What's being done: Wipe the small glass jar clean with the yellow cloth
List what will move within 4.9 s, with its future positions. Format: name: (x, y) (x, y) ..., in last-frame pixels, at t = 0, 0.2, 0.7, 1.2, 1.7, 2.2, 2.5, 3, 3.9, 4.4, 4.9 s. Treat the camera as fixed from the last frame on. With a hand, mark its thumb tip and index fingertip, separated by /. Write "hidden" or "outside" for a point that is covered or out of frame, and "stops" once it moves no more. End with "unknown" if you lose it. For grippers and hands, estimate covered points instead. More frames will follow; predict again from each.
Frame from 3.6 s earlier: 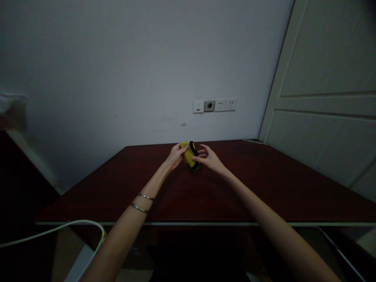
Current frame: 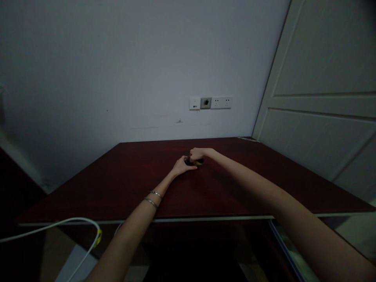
yellow cloth with black trim: (198, 161) (197, 160) (198, 155) (196, 151) (194, 156) (191, 159) (192, 160) (193, 161) (191, 161) stops
right hand: (192, 162)/(195, 162) (193, 159)/(195, 161) (201, 153)/(197, 154) (199, 151)/(194, 149) (198, 156)/(191, 154) (197, 159)/(189, 157) (200, 163)/(189, 160) (200, 165)/(188, 161) (192, 168)/(189, 162) stops

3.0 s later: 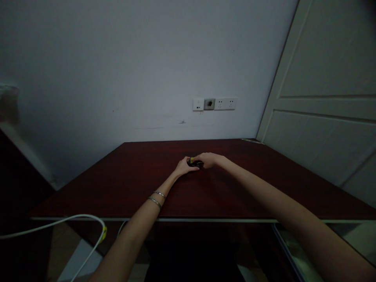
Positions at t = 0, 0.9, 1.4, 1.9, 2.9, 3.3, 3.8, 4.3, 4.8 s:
yellow cloth with black trim: (196, 162) (194, 162) (194, 161) (193, 161) (195, 160) (196, 154) (195, 159) (193, 161) (198, 160)
right hand: (203, 167)/(191, 162) (195, 169)/(192, 163) (197, 167)/(193, 164) (197, 167)/(192, 165) (199, 159)/(199, 161) (201, 158)/(192, 154) (202, 165)/(192, 163) (196, 164)/(196, 164) (201, 158)/(201, 160)

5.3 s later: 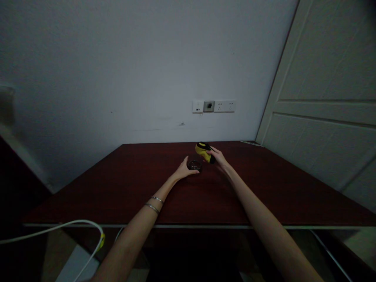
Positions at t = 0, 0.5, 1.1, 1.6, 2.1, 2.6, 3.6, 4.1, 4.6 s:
yellow cloth with black trim: (204, 152) (195, 153) (185, 153) (196, 163) (197, 163) (194, 162) (196, 147) (201, 155) (190, 163)
left hand: (198, 172)/(189, 156) (196, 152)/(196, 150) (189, 155)/(189, 153) (196, 162)/(197, 162) (195, 162)/(196, 158) (194, 165)/(192, 156) (195, 142)/(195, 138) (191, 173)/(184, 156) (195, 174)/(193, 161)
right hand: (207, 152)/(204, 147) (198, 156)/(198, 150) (193, 172)/(198, 154) (192, 174)/(198, 155) (192, 173)/(200, 154) (191, 174)/(199, 155) (197, 149)/(199, 143) (201, 155)/(200, 149) (194, 164)/(192, 161)

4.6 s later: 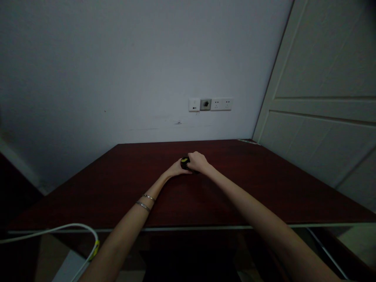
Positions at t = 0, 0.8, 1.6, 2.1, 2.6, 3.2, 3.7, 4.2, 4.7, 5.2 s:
yellow cloth with black trim: (186, 162) (191, 164) (186, 162) (190, 159) (197, 161) (193, 165) (196, 150) (187, 143) (191, 157) (190, 160)
left hand: (191, 173)/(189, 161) (191, 173)/(188, 161) (192, 173)/(188, 157) (192, 173)/(186, 158) (192, 172)/(184, 158) (192, 173)/(188, 160) (189, 150)/(190, 146) (187, 145)/(188, 142) (188, 157)/(192, 155) (185, 159)/(192, 161)
right hand: (190, 163)/(188, 160) (192, 163)/(189, 165) (191, 162)/(182, 160) (197, 160)/(188, 160) (203, 165)/(195, 161) (198, 170)/(193, 165) (197, 151)/(200, 140) (192, 166)/(199, 148) (189, 172)/(197, 154) (189, 172)/(197, 155)

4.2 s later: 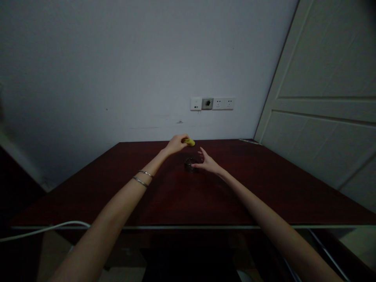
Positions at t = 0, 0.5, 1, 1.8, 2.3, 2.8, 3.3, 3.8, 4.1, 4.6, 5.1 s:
yellow cloth with black trim: (189, 142) (192, 156) (191, 159) (181, 165) (186, 167) (188, 147) (205, 152) (197, 165) (195, 167) (197, 163) (202, 156)
left hand: (188, 144)/(190, 141) (189, 156)/(193, 155) (186, 158)/(193, 160) (183, 163)/(187, 165) (190, 164)/(191, 164) (191, 143)/(194, 142) (190, 153)/(191, 145) (193, 175)/(190, 156) (192, 174)/(190, 160) stops
right hand: (193, 165)/(200, 147) (190, 171)/(198, 153) (190, 171)/(198, 154) (190, 172)/(197, 154) (190, 171)/(197, 153) (197, 160)/(200, 145) (203, 152)/(206, 143) (194, 163)/(197, 155) (191, 166)/(194, 158) (193, 162)/(195, 156) (201, 155)/(200, 150)

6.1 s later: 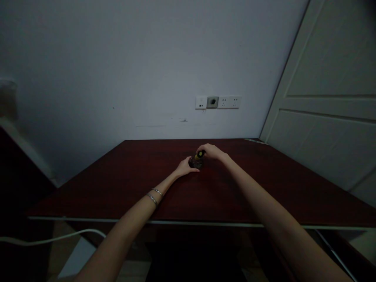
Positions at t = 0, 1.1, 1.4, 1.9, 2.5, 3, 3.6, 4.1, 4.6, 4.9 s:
yellow cloth with black trim: (200, 156) (210, 153) (201, 151) (197, 153) (179, 155) (190, 155) (191, 154) (187, 156) (185, 158) (183, 158)
left hand: (199, 171)/(193, 157) (197, 166)/(187, 151) (192, 143)/(187, 139) (196, 146)/(194, 142) (183, 153)/(185, 150) (187, 155)/(192, 155) (188, 153)/(193, 154) (185, 154)/(191, 156) (186, 156)/(192, 157) (184, 157)/(190, 157)
right hand: (205, 155)/(197, 154) (207, 151)/(206, 146) (200, 148)/(202, 142) (196, 150)/(198, 140) (197, 163)/(201, 149) (195, 167)/(200, 151) stops

